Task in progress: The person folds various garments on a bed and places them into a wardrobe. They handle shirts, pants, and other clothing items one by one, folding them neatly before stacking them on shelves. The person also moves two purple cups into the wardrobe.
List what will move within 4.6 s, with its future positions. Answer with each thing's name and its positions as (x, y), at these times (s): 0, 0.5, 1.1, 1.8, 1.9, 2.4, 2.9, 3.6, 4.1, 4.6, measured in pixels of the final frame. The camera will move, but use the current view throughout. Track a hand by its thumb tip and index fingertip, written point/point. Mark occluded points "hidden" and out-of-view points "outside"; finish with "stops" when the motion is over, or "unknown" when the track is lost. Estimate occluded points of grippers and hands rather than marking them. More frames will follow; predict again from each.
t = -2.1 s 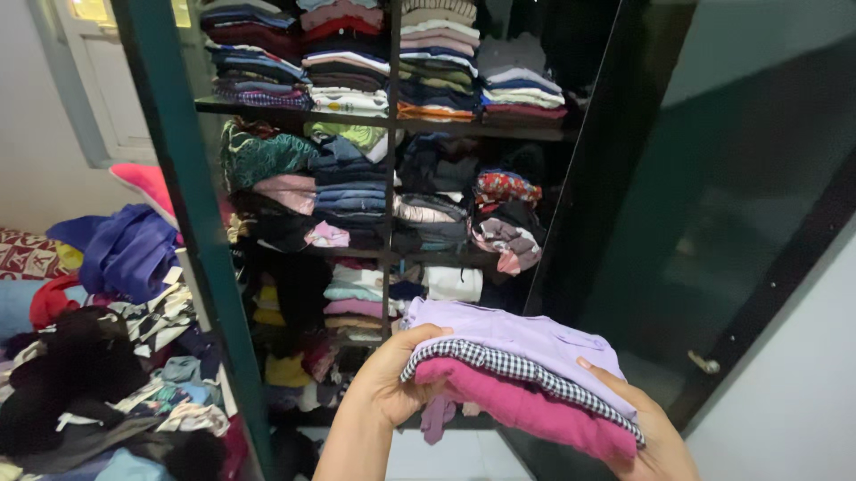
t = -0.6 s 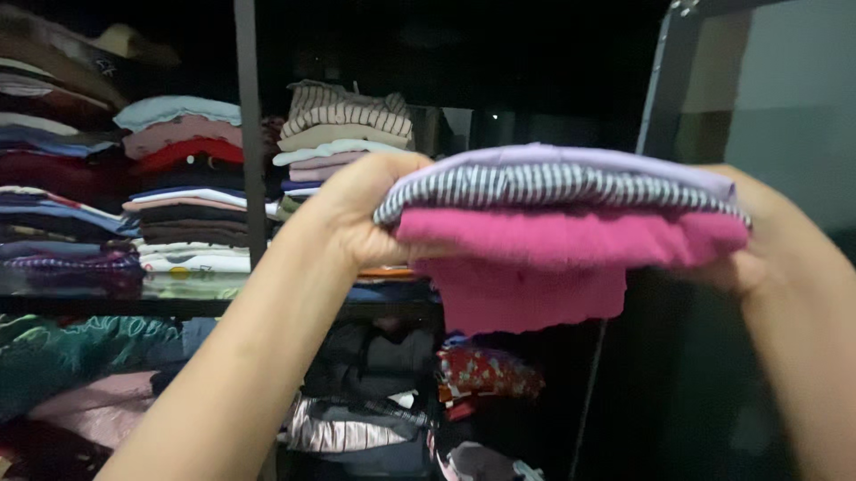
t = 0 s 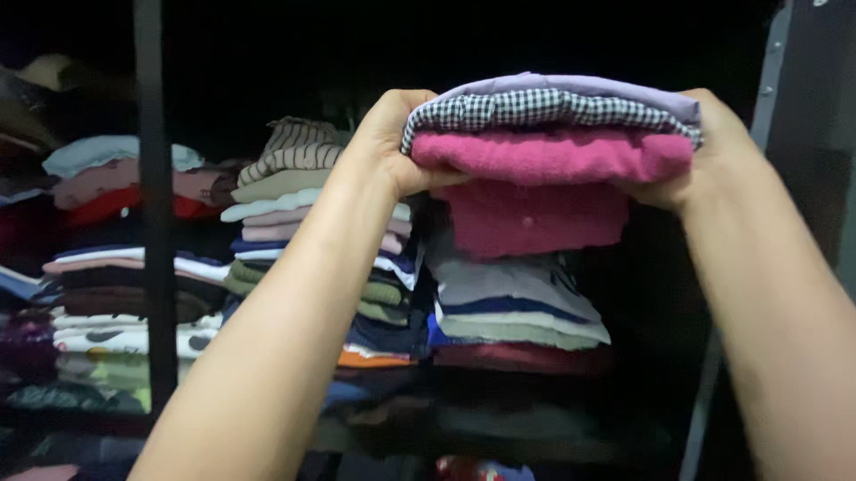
stack of folded lilac, gingham and pink clothes: (548, 140) (519, 202) (517, 196) (518, 209) (516, 214) (517, 201) (472, 192) (472, 192) hidden hidden
left hand: (441, 99)/(463, 101) (463, 187)/(469, 191) (468, 180)/(469, 185) (482, 192)/(487, 184) (480, 198)/(484, 193) (492, 171)/(479, 180) (395, 162)/(419, 180) outside/(23, 387) unknown
right hand: (648, 98)/(614, 95) (559, 180)/(557, 187) (565, 182)/(573, 181) (541, 183)/(539, 185) (541, 187)/(543, 193) (566, 167)/(565, 167) (537, 210)/(526, 205) (264, 394)/(256, 372) outside unknown

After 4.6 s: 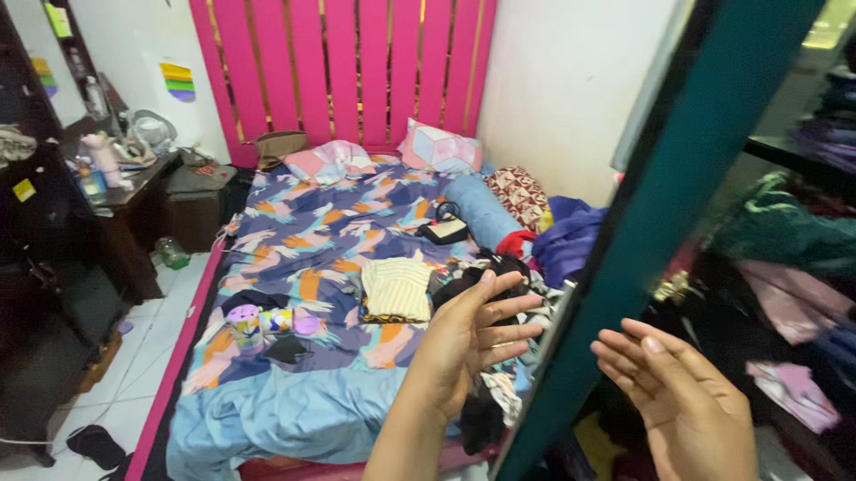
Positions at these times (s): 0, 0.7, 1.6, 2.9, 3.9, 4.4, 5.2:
cream striped shirt: (397, 287) (397, 287) (397, 287) (380, 311) (383, 287) (392, 276) (390, 334)
left hand: (485, 271)/(518, 275) (246, 206)/(279, 210) (334, 221)/(343, 228) (369, 320)/(363, 333) (366, 275)/(373, 278) (368, 254)/(376, 252) (348, 291)/(363, 293)
right hand: (658, 340)/(628, 327) (367, 230)/(362, 228) (404, 233)/(400, 237) (389, 330)/(395, 337) (394, 278)/(388, 282) (405, 260)/(397, 263) (404, 323)/(393, 322)

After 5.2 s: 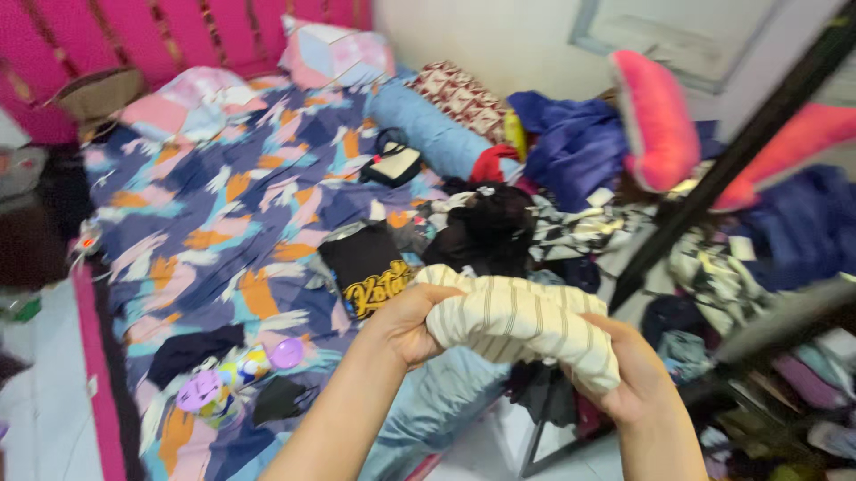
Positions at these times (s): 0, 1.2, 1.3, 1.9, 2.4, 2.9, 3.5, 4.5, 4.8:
left hand: (471, 295)/(495, 290) outside outside unknown

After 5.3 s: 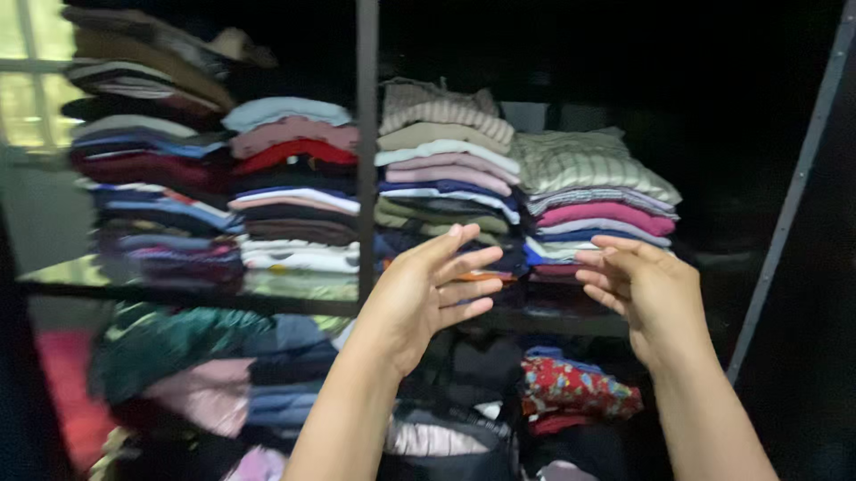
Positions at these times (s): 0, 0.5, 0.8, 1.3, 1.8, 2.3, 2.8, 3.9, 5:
left hand: (453, 231)/(475, 232) outside/(226, 456) unknown
right hand: (612, 252)/(596, 243) (431, 439)/(412, 411) outside unknown

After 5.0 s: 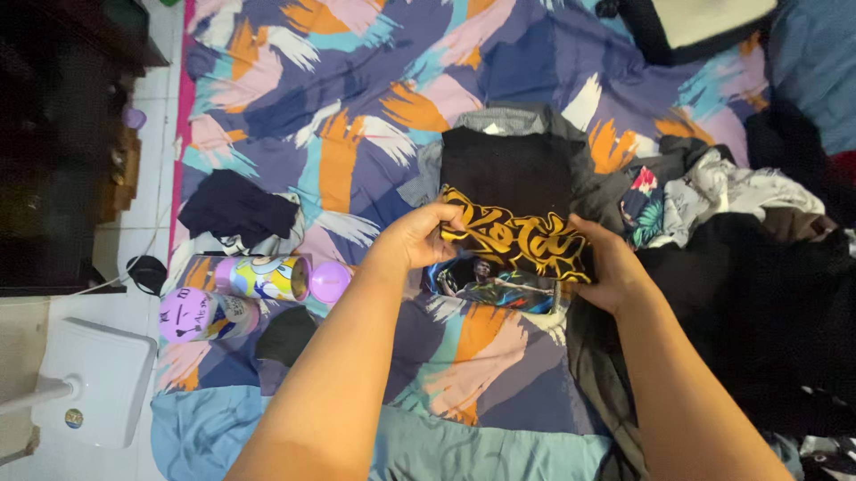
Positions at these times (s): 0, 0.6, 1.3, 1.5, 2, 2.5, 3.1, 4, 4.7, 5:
black T-shirt with yellow lettering: (514, 214) (553, 260) hidden hidden hidden hidden hidden hidden hidden hidden
left hand: (460, 220)/(455, 216) (440, 249)/(459, 227) unknown
right hand: (580, 228)/(567, 232) (652, 299)/(652, 246) unknown

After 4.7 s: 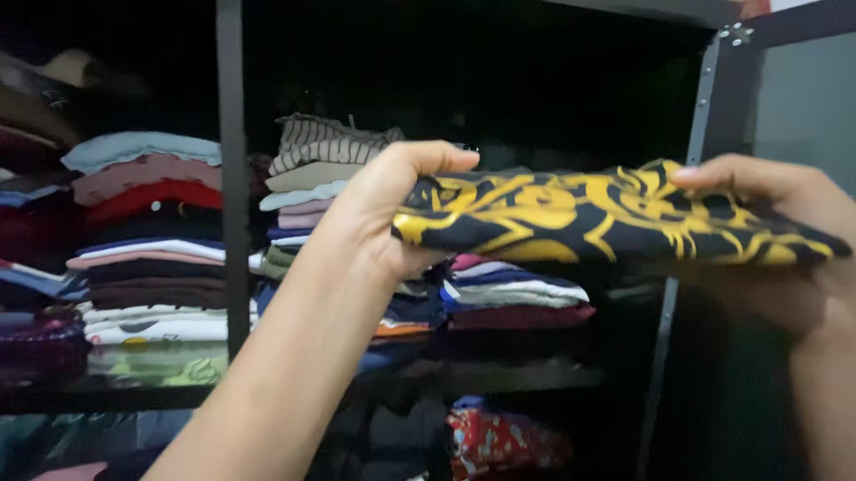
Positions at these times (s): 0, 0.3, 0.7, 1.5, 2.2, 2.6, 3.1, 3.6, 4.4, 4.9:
black T-shirt with yellow lettering: (595, 216) (596, 155) (540, 164) (520, 182) (525, 187) (522, 192) (533, 188) (475, 152) (475, 152) hidden
left hand: (470, 154)/(496, 172) (496, 117)/(511, 131) (482, 152)/(487, 149) (460, 188)/(458, 189) (504, 175)/(491, 180) (506, 184)/(499, 190) (511, 175)/(499, 203) (407, 176)/(423, 205) unknown
right hand: (684, 178)/(653, 196) (641, 146)/(636, 136) (567, 145)/(557, 139) (548, 179)/(537, 163) (514, 182)/(510, 198) (523, 182)/(520, 197) (555, 174)/(557, 167) (538, 227)/(530, 223) outside/(387, 473) unknown

